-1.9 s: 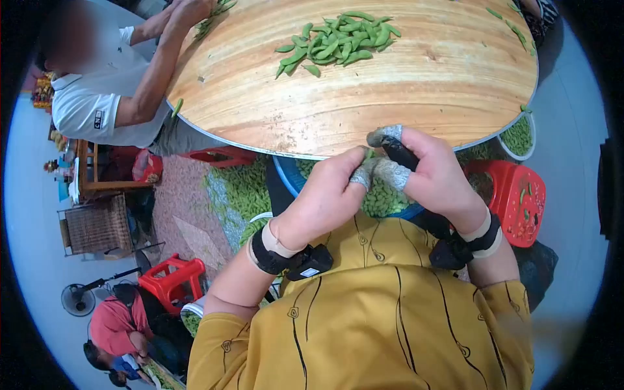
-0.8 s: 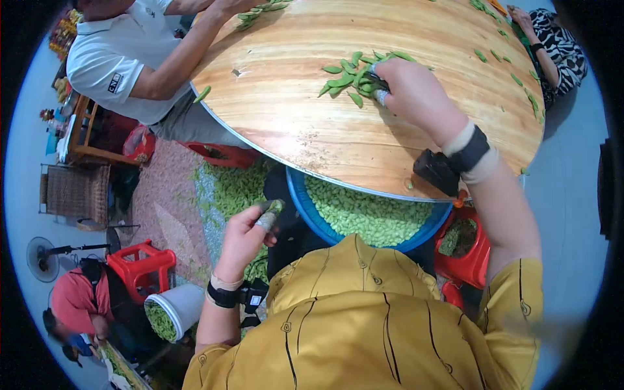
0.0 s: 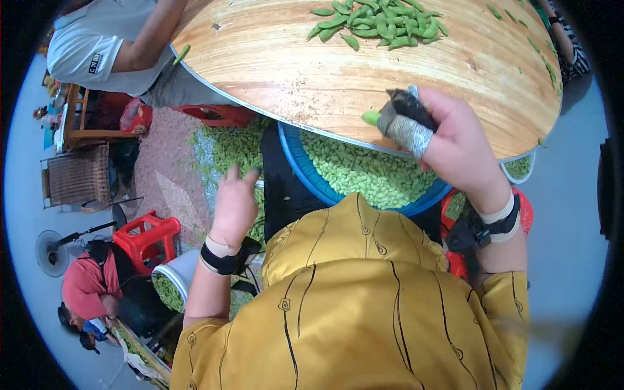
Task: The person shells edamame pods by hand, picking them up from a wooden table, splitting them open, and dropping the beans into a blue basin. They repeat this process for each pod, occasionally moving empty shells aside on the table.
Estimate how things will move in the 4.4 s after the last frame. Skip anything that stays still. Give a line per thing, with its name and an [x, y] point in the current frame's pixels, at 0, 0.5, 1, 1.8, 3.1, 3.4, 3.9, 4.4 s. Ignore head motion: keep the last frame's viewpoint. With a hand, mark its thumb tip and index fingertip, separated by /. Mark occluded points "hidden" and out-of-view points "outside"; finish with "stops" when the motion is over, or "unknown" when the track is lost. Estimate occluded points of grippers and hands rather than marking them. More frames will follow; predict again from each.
green edamame pod: [372, 118] [371, 145] [367, 143] [378, 148] [384, 171] [379, 177] [368, 167] [321, 164]
left hand: [273, 176]/[279, 159] [365, 155]/[380, 161] [356, 161]/[371, 147] [357, 170]/[366, 160] [366, 184]/[382, 179] [368, 191]/[373, 195] [355, 168]/[361, 164] [308, 177]/[319, 164]
right hand: [390, 125]/[392, 127] [388, 176]/[391, 159] [405, 174]/[393, 134] [407, 176]/[383, 144] [392, 188]/[401, 168] [392, 195]/[400, 177] [407, 186]/[408, 174] [356, 49]/[359, 46]

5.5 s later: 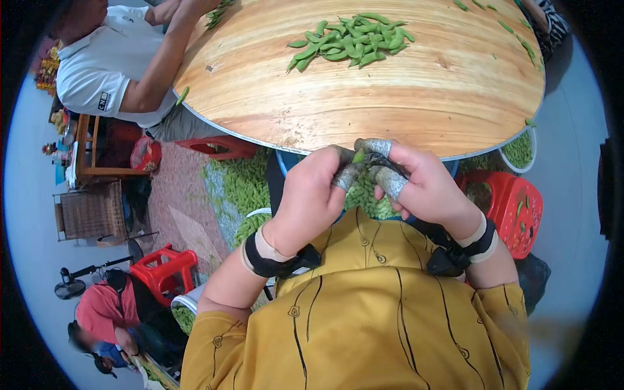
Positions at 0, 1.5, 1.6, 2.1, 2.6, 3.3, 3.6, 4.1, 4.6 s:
green edamame pod: [358, 157] [312, 184] [288, 197] hidden hidden hidden hidden hidden hidden
green edamame pod: hidden hidden hidden [382, 52] [352, 113] [377, 142] [379, 158] [378, 155] [377, 167]
left hand: [348, 175]/[350, 163] [318, 189]/[318, 199] [287, 203]/[279, 199] [318, 180]/[322, 173] [356, 136]/[370, 122] [361, 162]/[365, 154] [369, 171]/[378, 182] [367, 168]/[375, 169] [363, 183]/[362, 171]
right hand: [383, 179]/[364, 163] [368, 193]/[375, 181] [367, 171]/[373, 160] [388, 58]/[403, 54] [389, 154]/[383, 134] [398, 162]/[375, 135] [392, 175]/[369, 162] [402, 170]/[378, 145] [396, 176]/[375, 165]

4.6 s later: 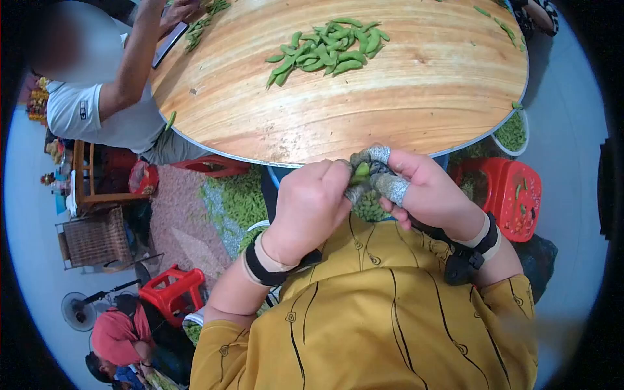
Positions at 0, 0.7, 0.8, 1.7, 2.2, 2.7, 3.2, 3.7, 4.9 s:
green edamame pod: [361, 173] [364, 175] [359, 176] [367, 178] [365, 183] [354, 190] hidden hidden hidden
green edamame pod: hidden hidden hidden hidden hidden hidden hidden [358, 114] [365, 182]
left hand: [350, 189]/[347, 178] [357, 185]/[370, 183] [357, 187]/[367, 184] [357, 197]/[367, 196] [351, 197]/[368, 181] [332, 208]/[343, 201] [278, 213]/[277, 196] [334, 148]/[336, 111] [345, 180]/[366, 187]
right hand: [380, 179]/[358, 171] [385, 185]/[364, 165] [384, 192]/[366, 166] [394, 191]/[377, 162] [390, 197]/[375, 168] [387, 197]/[392, 183] [361, 59]/[364, 50] [372, 113]/[385, 115] [380, 194]/[366, 169]

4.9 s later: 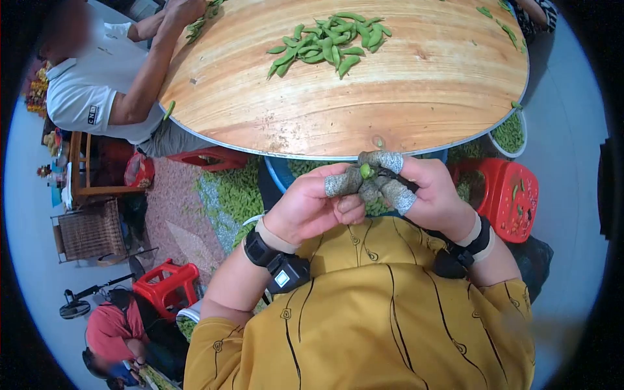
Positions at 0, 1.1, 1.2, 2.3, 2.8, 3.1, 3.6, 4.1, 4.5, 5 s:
green edamame pod: [366, 172] [359, 169] [358, 164] [354, 160] [358, 170] [315, 180] hidden hidden hidden hidden
green edamame pod: hidden hidden hidden hidden hidden hidden hidden [357, 73] [375, 141] [373, 166]
left hand: [345, 169]/[366, 178] [348, 179]/[353, 156] [353, 182]/[359, 156] [335, 181]/[341, 170] [340, 169]/[356, 171] [309, 190]/[315, 182] [270, 202]/[275, 191] [343, 143]/[347, 114] [366, 159]/[369, 159] [363, 181]/[366, 172]
right hand: [380, 184]/[367, 159] [377, 174]/[370, 163] [372, 178]/[363, 168] [372, 175]/[349, 160] [371, 186]/[358, 162] [375, 173]/[378, 161] [362, 60]/[356, 49] [373, 72]/[375, 62] [394, 140]/[384, 122] [396, 184]/[373, 162]

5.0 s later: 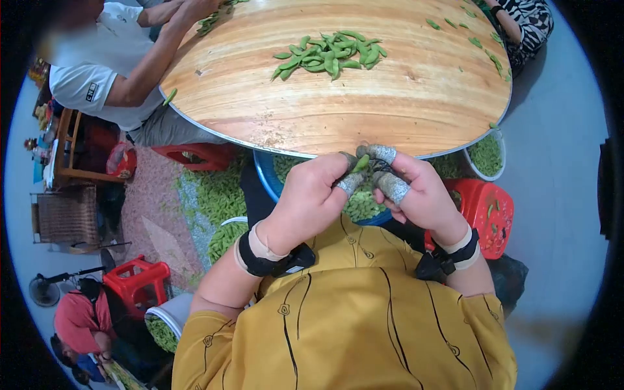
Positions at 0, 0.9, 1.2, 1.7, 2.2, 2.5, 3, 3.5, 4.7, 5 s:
green edamame pod: [362, 164] [359, 170] [355, 185] [338, 183] [337, 202] [335, 202] hidden hidden hidden hidden
green edamame pod: hidden hidden hidden hidden hidden hidden [346, 63] [360, 120] [357, 159] [352, 177]
left hand: [351, 177]/[354, 170] [353, 184]/[361, 187] [344, 195]/[349, 198] [327, 194]/[324, 196] [335, 213]/[337, 216] [324, 217]/[324, 218] [253, 206]/[240, 202] [337, 149]/[336, 125] [336, 156]/[350, 163] [351, 180]/[356, 183]
right hand: [382, 180]/[362, 160] [379, 184]/[365, 174] [367, 193]/[373, 178] [356, 195]/[358, 182] [342, 204]/[346, 188] [341, 205]/[348, 188] [357, 65]/[362, 58] [373, 121]/[377, 114] [367, 176]/[356, 154] [364, 189]/[366, 173]

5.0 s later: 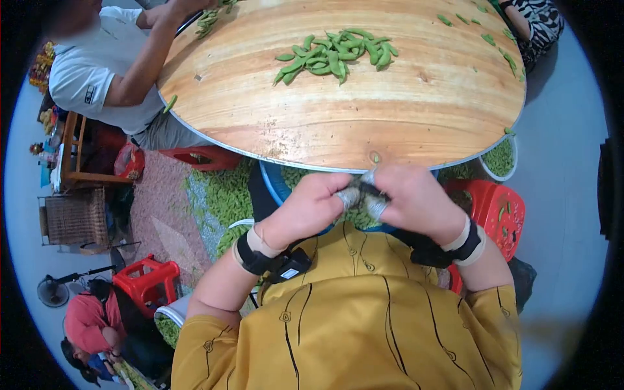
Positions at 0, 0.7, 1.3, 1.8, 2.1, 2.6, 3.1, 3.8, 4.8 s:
green edamame pod: hidden hidden [371, 95] [360, 137] [352, 144] [365, 171] [367, 171] [366, 176] [354, 213]
left hand: [360, 195]/[364, 198] [270, 211]/[267, 206] [327, 203]/[321, 198] [349, 162]/[367, 144] [352, 166]/[365, 151] [354, 190]/[365, 195] [353, 193]/[360, 185] [345, 198]/[338, 194] [346, 217]/[348, 219]
right hand: [373, 204]/[375, 187] [378, 49]/[388, 51] [379, 92]/[387, 85] [369, 160]/[376, 141] [393, 176]/[386, 151] [389, 196]/[367, 165] [385, 187]/[365, 161] [378, 184]/[365, 165] [367, 218]/[373, 206]

